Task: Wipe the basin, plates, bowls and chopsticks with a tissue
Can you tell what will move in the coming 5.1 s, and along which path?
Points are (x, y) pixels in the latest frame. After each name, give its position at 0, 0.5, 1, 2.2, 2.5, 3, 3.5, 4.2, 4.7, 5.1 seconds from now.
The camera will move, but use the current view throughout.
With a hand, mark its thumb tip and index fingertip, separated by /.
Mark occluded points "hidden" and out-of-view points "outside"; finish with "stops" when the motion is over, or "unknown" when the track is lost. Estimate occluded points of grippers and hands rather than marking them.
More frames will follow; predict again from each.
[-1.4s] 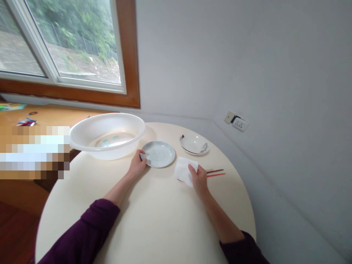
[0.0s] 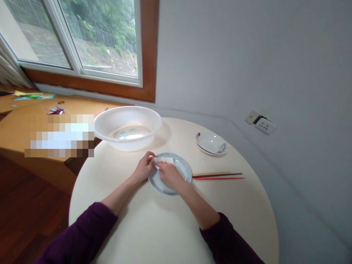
pale blue patterned plate: (169, 174) (170, 173) (170, 174) (170, 175) (170, 176) (167, 175) (159, 171) (161, 166) (159, 175) (166, 169)
white tissue: (163, 161) (176, 183) (174, 160) (160, 172) (172, 187) (179, 187) (164, 185) (175, 176) (181, 176) (188, 174)
left hand: (156, 160)/(155, 158) (156, 161)/(160, 160) (155, 161)/(161, 160) (155, 161)/(161, 161) (156, 160)/(161, 160) (152, 157)/(150, 162) (145, 165)/(143, 167) (151, 165)/(154, 155) (144, 168)/(154, 165) (148, 168)/(155, 154)
right hand: (162, 168)/(154, 167) (179, 195)/(168, 194) (169, 169)/(164, 162) (154, 180)/(146, 180) (174, 206)/(160, 197) (172, 197)/(167, 195) (161, 197)/(152, 191) (167, 187)/(164, 186) (172, 199)/(176, 186) (172, 191)/(179, 185)

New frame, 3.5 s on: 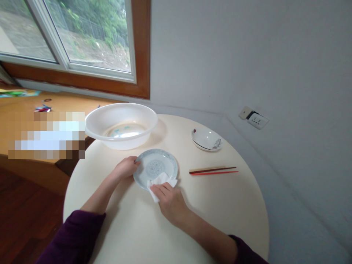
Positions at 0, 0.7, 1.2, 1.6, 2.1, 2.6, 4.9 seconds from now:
pale blue patterned plate: (156, 169) (158, 163) (157, 173) (163, 167) (160, 187) (164, 177) (163, 172)
white tissue: (161, 183) (173, 173) (179, 173) (185, 171) (180, 167) (194, 163) hidden
left hand: (142, 163)/(139, 166) (147, 163)/(150, 153) (141, 167)/(151, 163) (145, 167)/(152, 152) (153, 165)/(159, 158) (155, 166)/(159, 159) (148, 155)/(149, 158)
right hand: (159, 194)/(150, 189) (164, 184)/(161, 183) (169, 196)/(174, 183) (170, 188)/(176, 182) (179, 177)/(173, 175) (192, 164)/(188, 158) unknown

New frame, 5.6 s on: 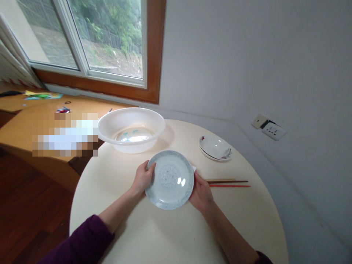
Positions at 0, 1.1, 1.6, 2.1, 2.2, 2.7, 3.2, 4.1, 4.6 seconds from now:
pale blue patterned plate: (169, 180) (165, 177) (172, 190) (172, 188) (171, 188) (168, 189) (167, 188) (163, 179) (171, 172)
white tissue: (194, 169) (191, 180) hidden hidden hidden hidden (193, 175) (189, 180) (193, 177)
left hand: (156, 164)/(155, 168) (154, 162)/(153, 166) (162, 168)/(161, 172) (159, 166)/(159, 169) (158, 165)/(158, 169) (159, 165)/(157, 170) (158, 165)/(156, 170) (153, 160)/(149, 164) (157, 168)/(158, 154)
right hand: (193, 168)/(182, 168) (185, 180)/(183, 177) (192, 172)/(182, 173) (190, 173)/(177, 185) (189, 173)/(175, 185) (189, 173)/(177, 177) (191, 173)/(188, 187) (180, 182)/(180, 188) (187, 178)/(183, 181)

